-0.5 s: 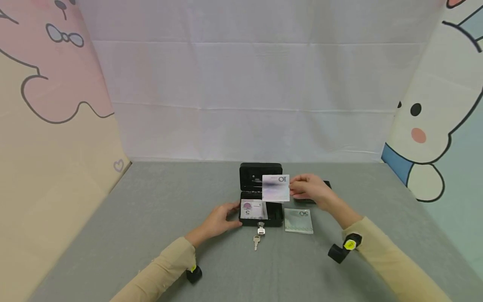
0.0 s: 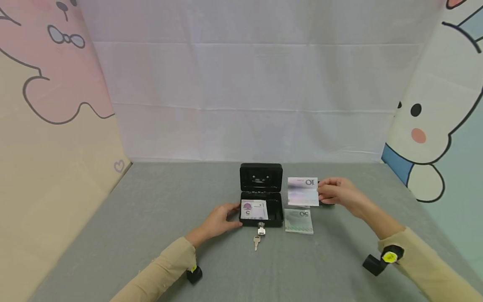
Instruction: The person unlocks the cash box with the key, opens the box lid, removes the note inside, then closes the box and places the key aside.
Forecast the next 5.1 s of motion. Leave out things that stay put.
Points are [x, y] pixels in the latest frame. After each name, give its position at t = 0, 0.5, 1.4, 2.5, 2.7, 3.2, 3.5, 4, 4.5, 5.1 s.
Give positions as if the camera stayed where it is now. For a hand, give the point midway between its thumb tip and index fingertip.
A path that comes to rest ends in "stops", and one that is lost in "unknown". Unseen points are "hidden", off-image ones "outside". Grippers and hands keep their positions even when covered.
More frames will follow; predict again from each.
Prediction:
folded purple-blue 10 banknote: [303, 191] [333, 203] [332, 221] stops
right hand: [316, 189] [344, 201] [343, 219] [348, 210] [340, 202] [304, 190] [278, 196] [259, 205] stops

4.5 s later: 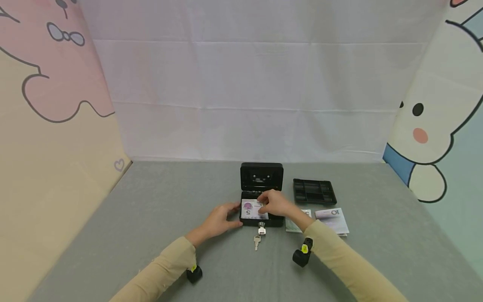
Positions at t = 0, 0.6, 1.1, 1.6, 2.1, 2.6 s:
folded white and purple 5 banknote: [254, 209] [254, 209] [255, 208] [256, 206] [265, 197] [300, 193]
right hand: [257, 207] [258, 207] [260, 202] [263, 198] [273, 188] [309, 186]

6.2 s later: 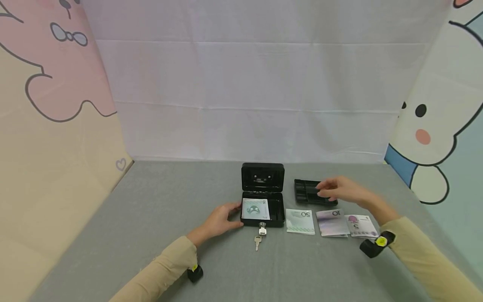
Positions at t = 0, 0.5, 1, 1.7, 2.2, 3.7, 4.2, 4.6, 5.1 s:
folded green banknote with round emblem: [255, 209] [255, 209] [255, 209] [255, 209] [255, 209] [281, 192] [312, 209] [315, 229] [307, 245]
right hand: [316, 192] [277, 198] [265, 202] [267, 207] [264, 202] [295, 184] [325, 198] [325, 218] [317, 233]

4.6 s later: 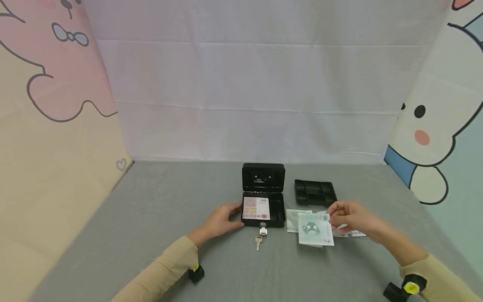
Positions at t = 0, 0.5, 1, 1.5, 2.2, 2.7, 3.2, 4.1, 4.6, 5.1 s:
folded green banknote with round emblem: [315, 229] [308, 245] [305, 251] stops
right hand: [325, 218] [317, 233] [313, 241] [316, 238] [296, 209] [269, 204] [265, 204] [265, 201] [264, 201] [267, 198]

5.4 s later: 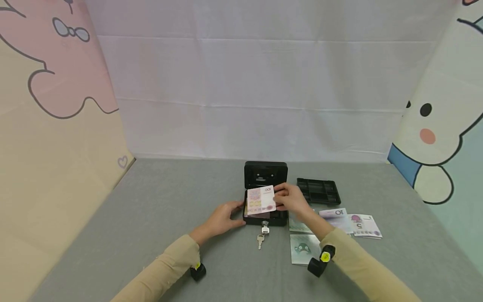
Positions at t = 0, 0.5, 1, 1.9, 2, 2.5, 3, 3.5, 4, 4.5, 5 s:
folded pink 100 banknote: [261, 200] [268, 194] [289, 190] [345, 225] [348, 231] [345, 250] [345, 254] stops
right hand: [272, 194] [281, 188] [303, 184] [358, 217] [361, 223] [359, 243] [357, 248] [361, 246] [350, 218] [297, 202] [270, 204]

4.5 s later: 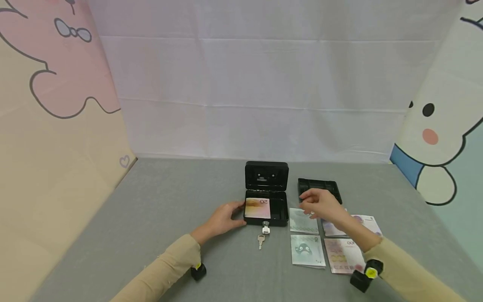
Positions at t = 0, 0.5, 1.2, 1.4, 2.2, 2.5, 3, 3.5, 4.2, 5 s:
folded orange-pink 20 banknote: [257, 208] [257, 208] [257, 208] [257, 208] [256, 206] [258, 202] [267, 195] [289, 192] [357, 209] [391, 248]
right hand: [298, 202] [271, 204] [267, 208] [267, 208] [266, 204] [269, 200] [279, 192] [302, 190] [370, 209] [403, 247]

